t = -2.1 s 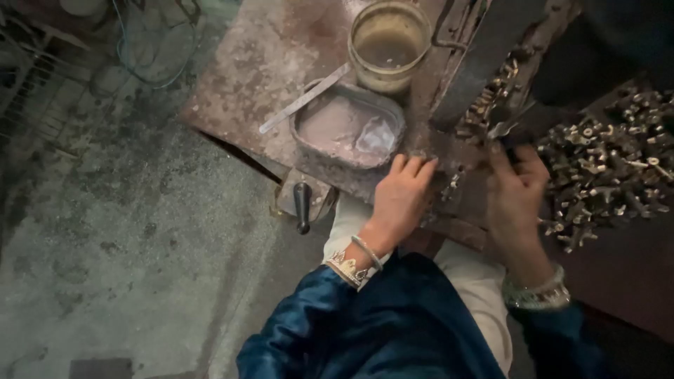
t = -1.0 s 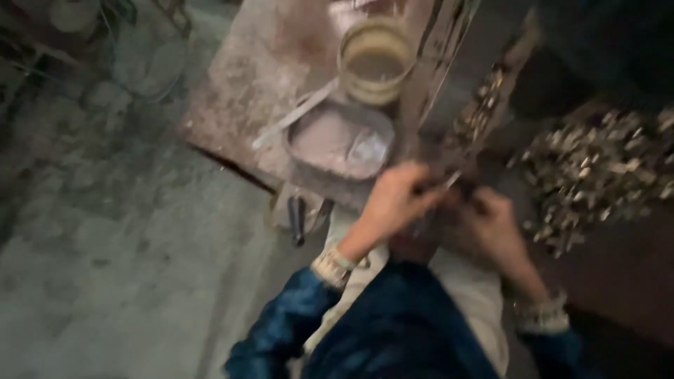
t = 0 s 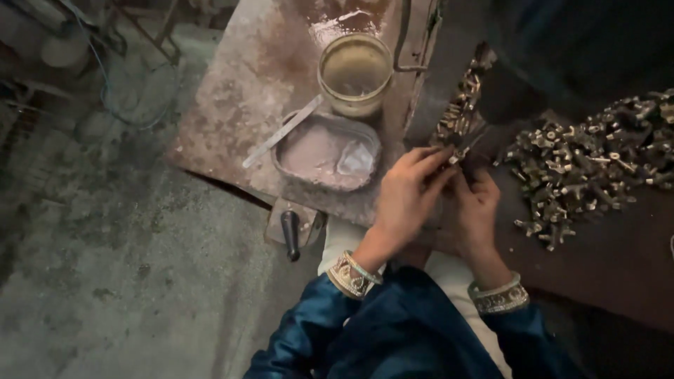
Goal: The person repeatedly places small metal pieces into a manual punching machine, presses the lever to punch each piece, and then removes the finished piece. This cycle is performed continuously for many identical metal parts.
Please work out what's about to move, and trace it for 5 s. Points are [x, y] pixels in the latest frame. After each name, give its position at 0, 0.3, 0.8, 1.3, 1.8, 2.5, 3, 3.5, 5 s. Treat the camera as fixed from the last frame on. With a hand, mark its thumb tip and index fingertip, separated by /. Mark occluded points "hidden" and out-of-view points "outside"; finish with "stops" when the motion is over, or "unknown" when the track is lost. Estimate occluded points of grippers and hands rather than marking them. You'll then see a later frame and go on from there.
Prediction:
dark hand-held clamp tool: [470, 171] [475, 163] [457, 171] [464, 171] [473, 153] [479, 150] [461, 173] [488, 169] [474, 173]
small branched metal piece: [456, 158] [464, 147] [447, 152] [449, 156] [455, 149] [461, 145] [455, 154] [473, 157] [461, 158]
small branched metal piece: hidden hidden hidden hidden [479, 241] [451, 208] [425, 211] stops
left hand: [450, 169]/[449, 147] [451, 169]/[451, 140] [485, 218]/[494, 203] [496, 217]/[513, 187] [463, 243]/[474, 231] [435, 238]/[454, 217] [477, 232]/[481, 226] [352, 183]/[356, 176] [402, 210]/[397, 191]
right hand: [458, 171]/[456, 159] [464, 162]/[462, 149] [448, 165]/[443, 160] [450, 171]/[444, 159] [464, 160]/[455, 153] [467, 161]/[457, 150] [450, 176]/[455, 172] [484, 174]/[496, 165] [458, 173]/[460, 179]

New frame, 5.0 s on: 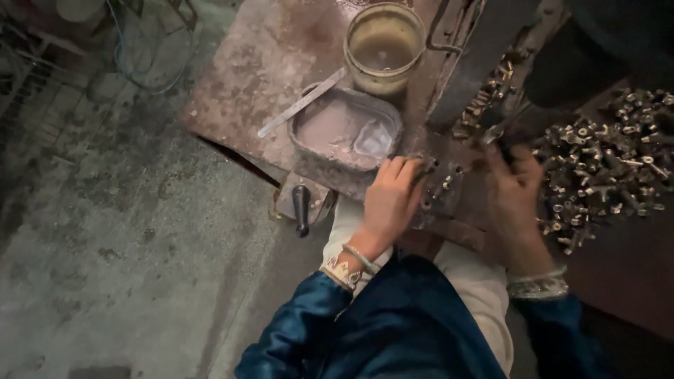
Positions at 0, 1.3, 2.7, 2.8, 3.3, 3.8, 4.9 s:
dark hand-held clamp tool: [504, 151] [463, 212] [500, 133] [494, 138] [504, 129] [505, 133] [515, 160]
small branched metal piece: [493, 134] [441, 199] hidden hidden hidden hidden hidden
small branched metal piece: [449, 182] [449, 182] [490, 120] [483, 126] [490, 121] [492, 127] [509, 141]
small branched metal piece: hidden hidden hidden hidden [467, 235] [458, 189] [448, 190]
left hand: [423, 184]/[420, 164] [434, 196]/[433, 186] [495, 193]/[497, 181] [498, 188]/[500, 178] [469, 223]/[472, 219] [449, 212]/[467, 189] [376, 159]/[379, 156]
right hand: [487, 150]/[488, 157] [452, 230]/[455, 213] [484, 140]/[483, 125] [489, 143]/[497, 132] [492, 139]/[482, 129] [489, 149]/[482, 135] [500, 160]/[515, 158]

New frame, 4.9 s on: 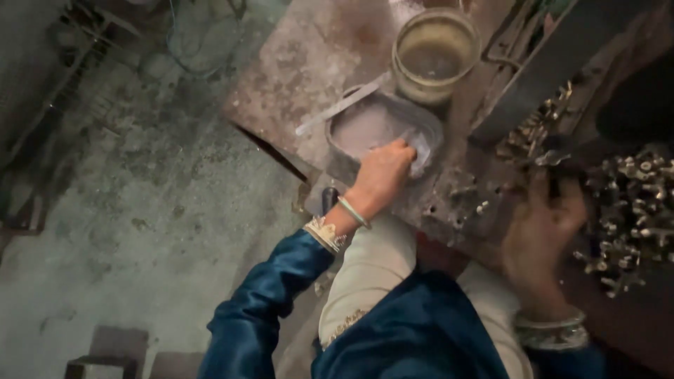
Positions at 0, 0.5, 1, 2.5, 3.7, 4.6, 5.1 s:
dark hand-held clamp tool: [554, 179] [552, 170] [552, 171] [517, 195] [545, 151] [562, 146] [544, 160]
small branched metal piece: [550, 159] [543, 152] [543, 151] [502, 180] hidden hidden hidden
small branched metal piece: [479, 208] [479, 208] [479, 208] [479, 208] [526, 142] [541, 141] [532, 142]
small branched metal piece: hidden hidden hidden hidden hidden [496, 205] [482, 201]
left hand: [405, 163]/[409, 161] [408, 158]/[413, 151] [447, 226]/[450, 214] [472, 191]/[481, 165] [496, 242]/[512, 225] [474, 229]/[498, 212] [562, 213]/[551, 193]
right hand: [537, 177]/[554, 177] [539, 170]/[543, 168] [536, 167]/[540, 173] [491, 216]/[495, 218] [524, 164]/[523, 156] [541, 162]/[529, 149] [531, 160]/[535, 151]

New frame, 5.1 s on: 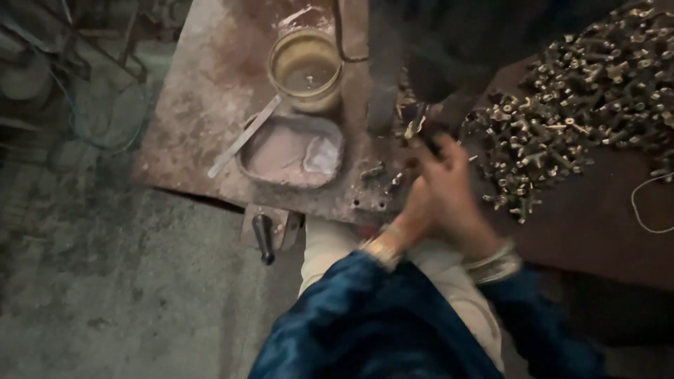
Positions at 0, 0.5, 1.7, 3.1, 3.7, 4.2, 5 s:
dark hand-held clamp tool: [430, 139] [444, 149] [430, 156] [428, 184] [414, 189] [425, 167] [425, 145]
small branched metal piece: [414, 127] [430, 135] [415, 143] [411, 180] [324, 128] hidden hidden
small branched metal piece: [395, 182] [395, 182] [395, 182] [395, 182] [402, 168] [408, 155] [408, 138]
left hand: [464, 178]/[452, 164] [366, 221]/[366, 208] [373, 220]/[372, 211] [370, 191]/[384, 167] [334, 148]/[323, 125] [399, 171]/[396, 151] [379, 194]/[372, 168]
right hand: [419, 143]/[422, 134] [425, 155]/[431, 168] [417, 155]/[418, 150] [423, 180]/[419, 169] [415, 207]/[413, 193] [412, 170]/[407, 161] [412, 149]/[408, 147]

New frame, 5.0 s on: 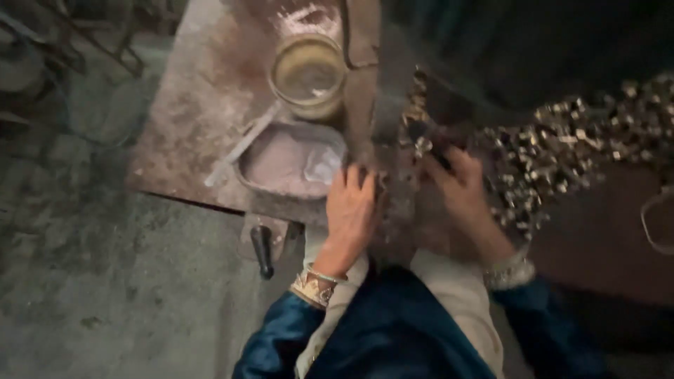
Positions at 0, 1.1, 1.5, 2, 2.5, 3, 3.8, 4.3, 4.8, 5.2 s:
dark hand-held clamp tool: [439, 153] [443, 147] [445, 143] [448, 159] [446, 165] [448, 164] [445, 161] [456, 153] stops
small branched metal piece: [422, 145] [426, 144] [429, 141] [432, 148] [427, 159] [430, 157] [426, 155] [446, 139] [436, 145] [434, 153]
small branched metal piece: hidden [455, 237] hidden hidden hidden hidden hidden hidden hidden [390, 218]
left hand: [387, 199]/[381, 172] [441, 243]/[453, 221] [408, 233]/[425, 209] [447, 222]/[451, 213] [447, 269]/[470, 260] [419, 262]/[440, 261] [473, 271]/[487, 262] [451, 258]/[453, 253] [439, 219]/[438, 200] [368, 205]/[370, 185]
right hand: [426, 157]/[421, 154] [431, 160]/[421, 152] [433, 160]/[426, 150] [446, 169]/[464, 157] [435, 163]/[430, 160] [438, 164]/[435, 164] [433, 164]/[427, 161] [438, 155]/[430, 145] [443, 156]/[435, 144] [434, 165]/[426, 158]

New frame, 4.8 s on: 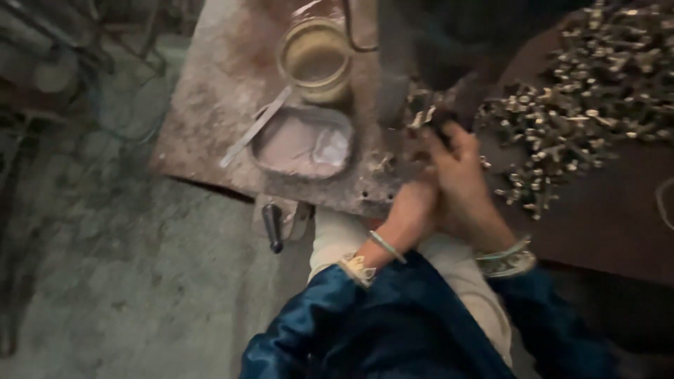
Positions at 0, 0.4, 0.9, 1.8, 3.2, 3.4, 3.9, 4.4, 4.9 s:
dark hand-held clamp tool: [440, 127] [442, 128] [449, 145] [437, 138] [440, 141] [447, 142] [415, 190] [422, 179] [431, 147]
small branched metal piece: [422, 117] [424, 124] [436, 130] [424, 126] [424, 129] [415, 143] [394, 175] hidden hidden
small branched metal piece: hidden [376, 179] [376, 179] [376, 179] [376, 179] [376, 179] [376, 179] [389, 155] [403, 130]
left hand: [435, 199]/[434, 181] [363, 181]/[365, 163] [324, 170]/[329, 161] [371, 210]/[369, 201] [373, 169]/[365, 145] [374, 142]/[345, 116] [379, 180]/[381, 166] [393, 194]/[386, 175] [395, 148]/[378, 120]
right hand: [430, 129]/[424, 119] [423, 139]/[417, 134] [445, 147]/[444, 142] [428, 142]/[432, 148] [428, 143]/[425, 141] [434, 144]/[434, 153] [409, 193]/[409, 176] [416, 193]/[423, 180] [419, 148]/[417, 135]

